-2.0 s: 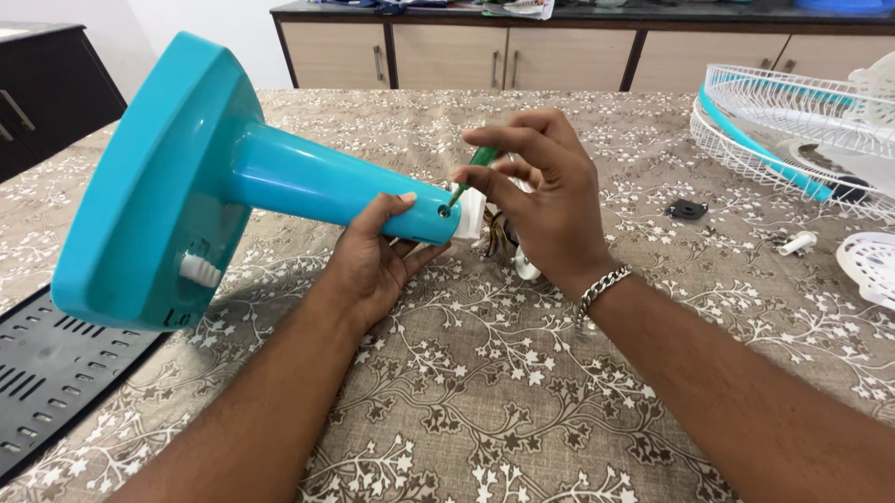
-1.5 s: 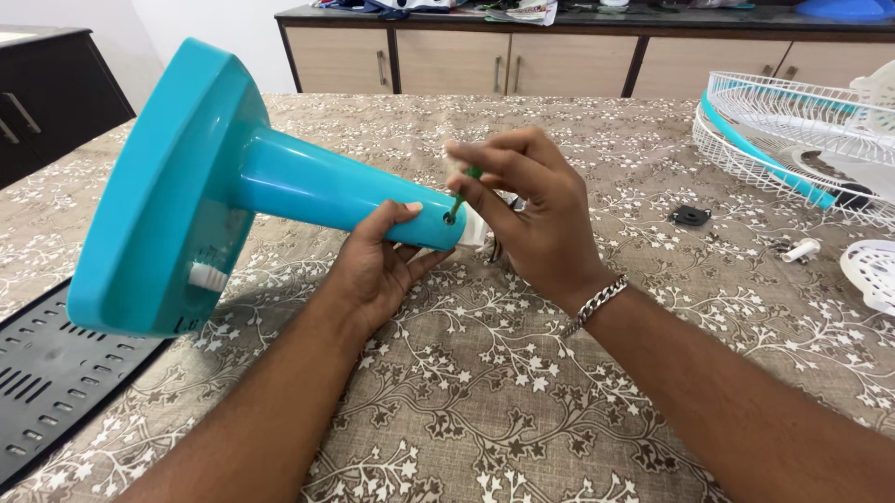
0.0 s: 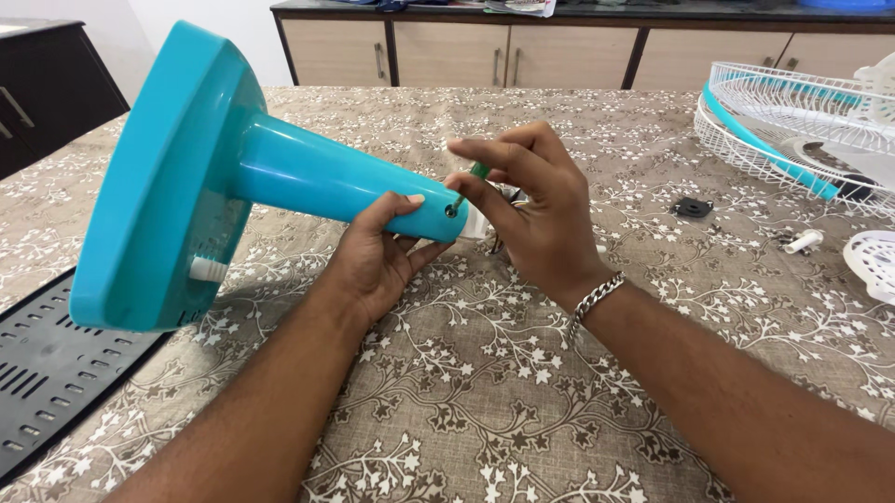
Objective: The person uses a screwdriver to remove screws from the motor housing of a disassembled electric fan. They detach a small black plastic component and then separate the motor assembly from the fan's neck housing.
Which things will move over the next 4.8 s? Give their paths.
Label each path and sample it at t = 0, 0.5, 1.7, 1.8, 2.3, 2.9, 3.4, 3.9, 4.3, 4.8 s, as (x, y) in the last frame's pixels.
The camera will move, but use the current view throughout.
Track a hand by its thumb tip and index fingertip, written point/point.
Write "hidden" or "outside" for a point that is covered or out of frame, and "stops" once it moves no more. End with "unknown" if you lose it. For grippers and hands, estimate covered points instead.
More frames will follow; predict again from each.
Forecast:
turquoise fan stand: (214, 179) (211, 179) (221, 182) (222, 186) (216, 158) (219, 143) (226, 142) (202, 161) (196, 154) (204, 146)
green screwdriver: (471, 182) (479, 172) (446, 268) (445, 267) (469, 271) (504, 208) (531, 182) (516, 170) (502, 155) (512, 133)
long metal bolt: (450, 211) (449, 210) hidden hidden hidden hidden hidden (452, 189) (454, 197) (458, 209)
left hand: (411, 199)/(421, 191) (410, 195)/(422, 194) (418, 193)/(418, 189) (425, 198)/(424, 195) (409, 180)/(421, 190) (414, 141)/(420, 166) (416, 157)/(417, 181) (425, 200)/(422, 190) (433, 209)/(434, 169) (435, 204)/(433, 179)
right hand: (457, 187)/(457, 149) (483, 173)/(477, 120) (457, 286)/(455, 278) (459, 286)/(445, 271) (483, 301)/(482, 291) (487, 230)/(500, 243) (504, 196)/(502, 217) (481, 173)/(513, 212) (452, 211)/(483, 206) (464, 178)/(500, 171)

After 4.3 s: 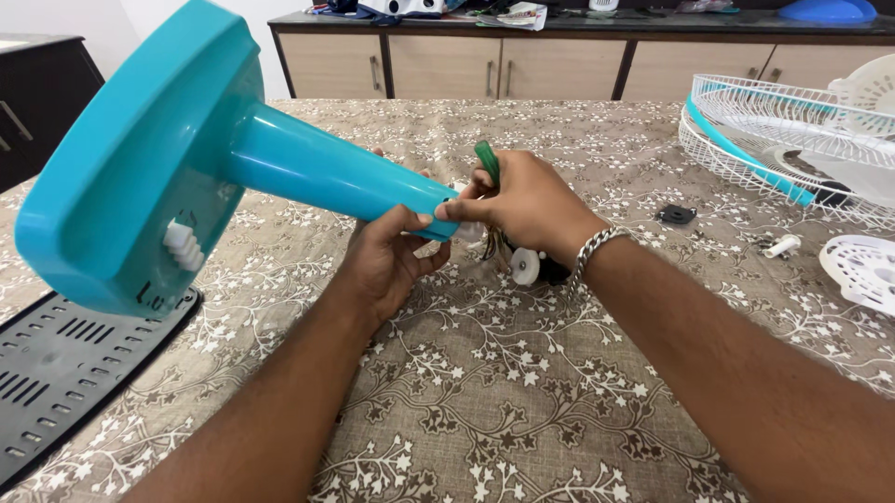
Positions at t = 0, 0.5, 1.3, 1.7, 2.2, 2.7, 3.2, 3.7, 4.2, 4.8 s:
turquoise fan stand: (192, 163) (200, 156) (234, 179) stops
green screwdriver: (489, 163) (496, 144) (520, 194) (499, 208) (463, 310) (476, 316) stops
long metal bolt: (443, 204) (447, 216) (454, 236) (453, 235) (389, 197) (433, 198) (444, 210) (441, 208) (435, 202) (437, 213)
left hand: (424, 216)/(425, 178) (425, 212)/(424, 188) (425, 237)/(405, 243) (455, 244)/(464, 246) (402, 204)/(417, 194) (426, 211)/(432, 200) (433, 225)/(435, 212) (430, 227)/(433, 214) (427, 216)/(427, 204) (426, 225)/(427, 212)
right hand: (442, 218)/(472, 213) (453, 186)/(487, 179) (462, 236)/(505, 233) (456, 247)/(479, 259) (440, 318)/(476, 258) (478, 185)/(456, 182) (466, 202)/(453, 190) (461, 208)/(446, 197) (456, 197)/(453, 202) (455, 204)/(459, 237)

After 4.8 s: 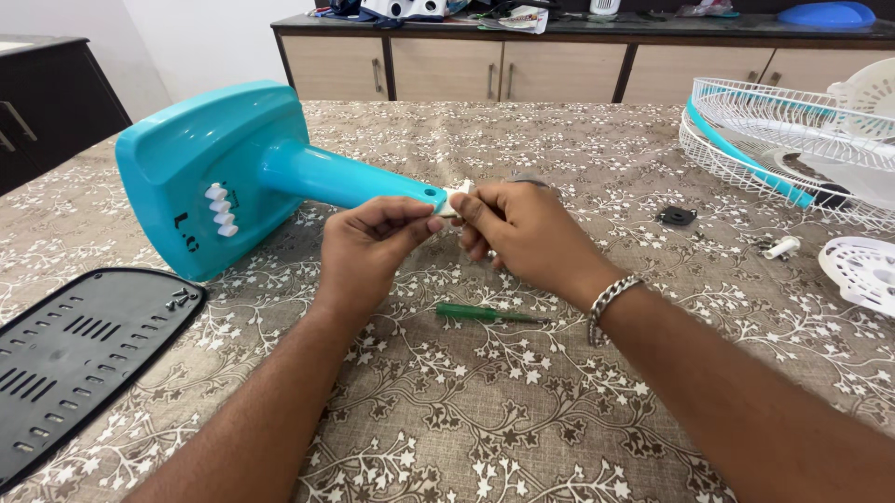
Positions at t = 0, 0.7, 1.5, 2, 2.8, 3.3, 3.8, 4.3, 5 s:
long metal bolt: (441, 212) (428, 196) (436, 203) (434, 200) (434, 197) (430, 194) (430, 194) (432, 189) (471, 162)
left hand: (430, 224)/(431, 211) (411, 211)/(410, 200) (419, 218)/(416, 207) (416, 217)/(413, 207) (415, 216)/(412, 207) (416, 215)/(411, 207) (420, 212)/(415, 204) (422, 208)/(417, 201) (458, 180)/(452, 172)
right hand: (458, 203)/(462, 235) (520, 146)/(485, 233) (527, 136)/(496, 239) (533, 142)/(493, 237) (527, 142)/(491, 229) (525, 181)/(450, 208) (518, 183)/(443, 206) (516, 178)/(443, 202) (525, 161)/(493, 179)

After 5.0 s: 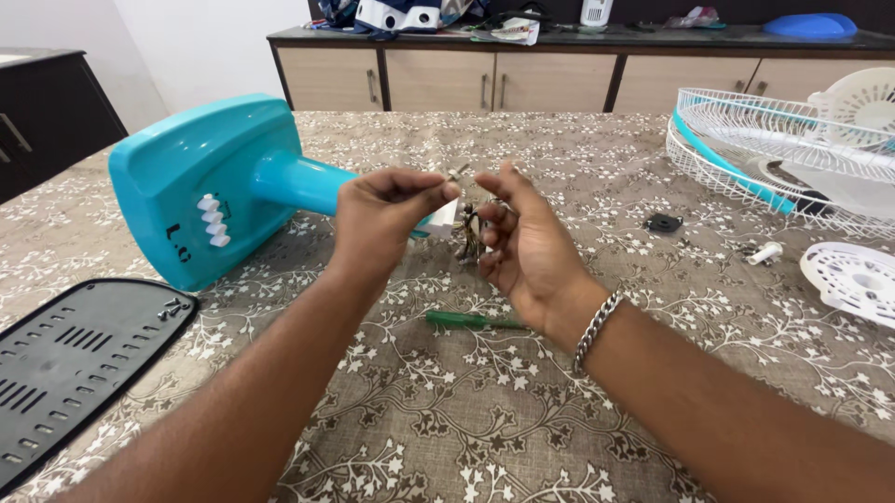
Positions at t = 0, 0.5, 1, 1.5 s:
long metal bolt: (459, 173) (551, 147) (583, 191) hidden
left hand: (446, 191)/(440, 184) (457, 172)/(416, 158) (339, 185)/(345, 205) (378, 192)/(379, 198)
right hand: (511, 172)/(481, 190) (569, 136)/(543, 145) (576, 200)/(565, 192) (609, 205)/(602, 196)

